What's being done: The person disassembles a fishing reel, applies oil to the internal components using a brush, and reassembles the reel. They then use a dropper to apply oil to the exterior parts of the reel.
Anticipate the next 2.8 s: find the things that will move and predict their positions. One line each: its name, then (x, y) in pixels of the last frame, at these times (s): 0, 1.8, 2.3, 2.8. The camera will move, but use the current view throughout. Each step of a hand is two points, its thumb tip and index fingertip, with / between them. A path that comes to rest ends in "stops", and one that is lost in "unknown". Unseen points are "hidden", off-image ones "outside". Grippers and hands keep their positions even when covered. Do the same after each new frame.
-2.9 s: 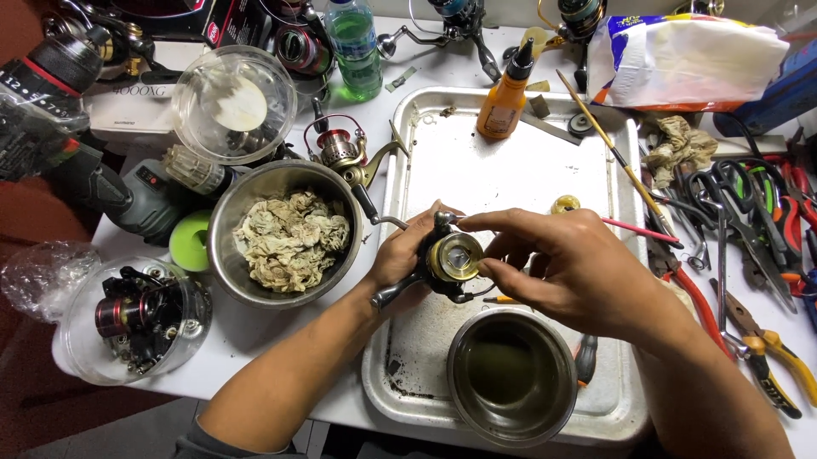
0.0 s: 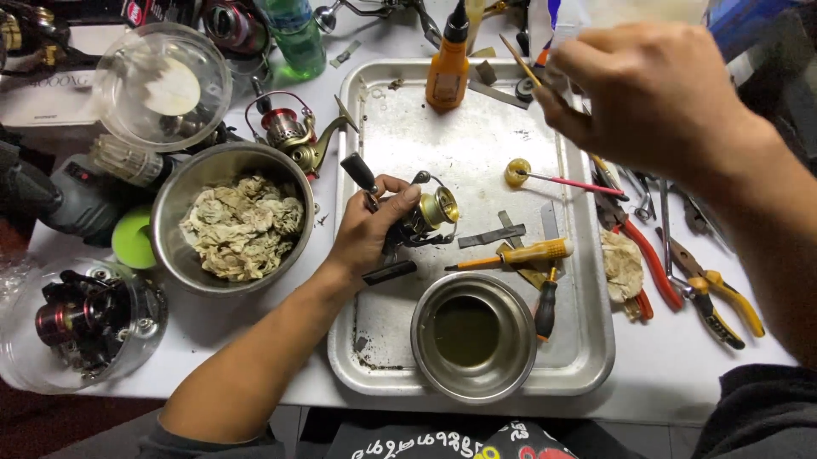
black and gold spinning reel: (419, 215) (449, 148) (451, 139) (449, 148)
right hand: (541, 85)/(575, 82) (451, 185)/(473, 211) (455, 189)/(470, 215) (472, 179)/(492, 210)

